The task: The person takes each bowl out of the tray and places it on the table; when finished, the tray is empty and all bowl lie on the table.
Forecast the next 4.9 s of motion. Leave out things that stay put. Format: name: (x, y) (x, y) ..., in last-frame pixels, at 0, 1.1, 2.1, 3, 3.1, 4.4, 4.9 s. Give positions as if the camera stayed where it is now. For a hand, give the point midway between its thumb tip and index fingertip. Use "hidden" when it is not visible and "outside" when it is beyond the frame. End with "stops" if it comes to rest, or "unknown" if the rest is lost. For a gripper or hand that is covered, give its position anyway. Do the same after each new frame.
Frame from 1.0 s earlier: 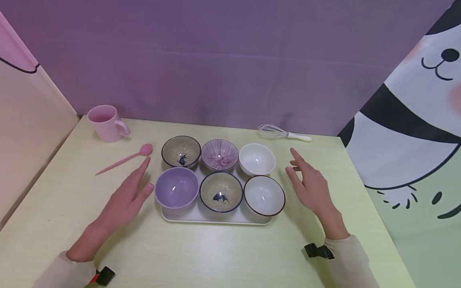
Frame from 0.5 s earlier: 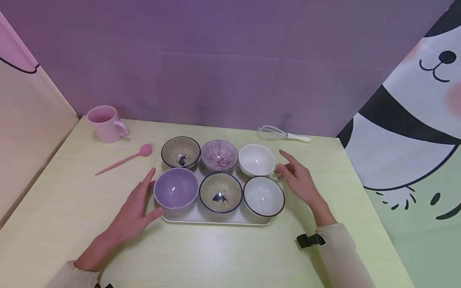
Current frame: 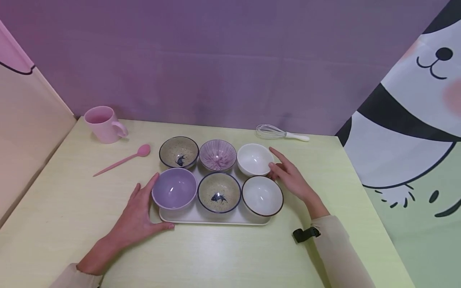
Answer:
plain white bowl: (255, 161) (256, 160) (283, 157) (313, 157) (316, 157) (344, 161) (346, 159)
right hand: (277, 156) (277, 157) (305, 154) (334, 158) (337, 159) (364, 166) (366, 166)

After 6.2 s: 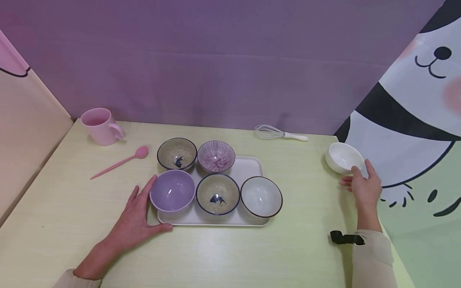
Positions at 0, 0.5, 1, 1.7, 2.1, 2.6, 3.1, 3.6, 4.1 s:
right hand: (365, 163) (361, 161) (347, 165) (325, 175) (312, 180) (292, 188) (284, 192) stops

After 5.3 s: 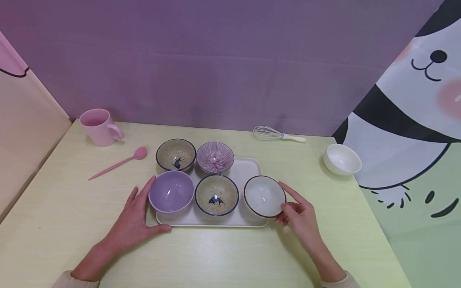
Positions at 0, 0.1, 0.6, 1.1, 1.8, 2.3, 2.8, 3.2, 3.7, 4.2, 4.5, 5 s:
white bowl with dark rim: (265, 197) (266, 196) (274, 192) (288, 186) (302, 177) (307, 170) (309, 167) (309, 163) (310, 159) stops
right hand: (288, 193) (289, 192) (297, 189) (309, 185) (323, 178) (328, 173) (330, 170) (329, 166) (329, 164) stops

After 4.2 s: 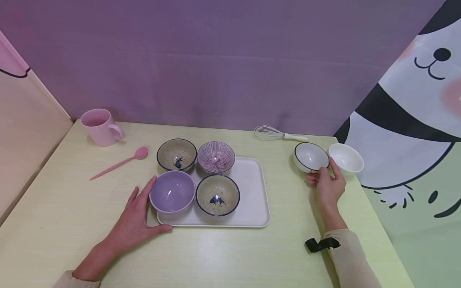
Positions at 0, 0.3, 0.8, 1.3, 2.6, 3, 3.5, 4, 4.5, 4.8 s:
right hand: (332, 162) (333, 162) (332, 161) (333, 160) (306, 173) (292, 178) (274, 186) (254, 191) (245, 189) (242, 189)

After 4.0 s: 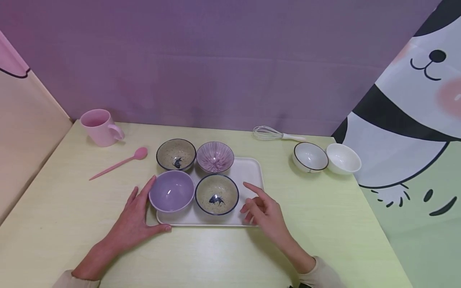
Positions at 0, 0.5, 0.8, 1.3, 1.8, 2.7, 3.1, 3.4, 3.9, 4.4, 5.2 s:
beige bowl with blue fish design: (217, 195) (217, 195) (217, 195) (217, 195) (224, 197) (250, 190) (265, 187) (273, 185) (279, 181) (280, 175) (277, 166)
right hand: (252, 191) (244, 189) (241, 189) (241, 190) (248, 190) (274, 187) (289, 185) (296, 184) (302, 182) (303, 175) (298, 166)

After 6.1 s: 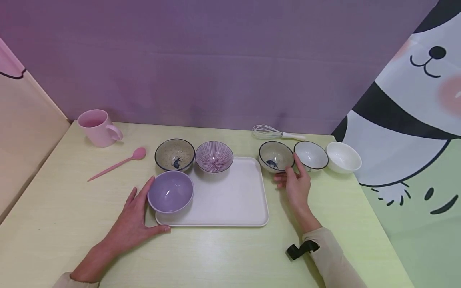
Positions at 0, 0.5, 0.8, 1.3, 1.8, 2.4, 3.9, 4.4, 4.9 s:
right hand: (298, 159) (298, 158) (298, 158) (298, 157) (298, 161) (275, 172) (208, 188) (202, 181) (198, 184)

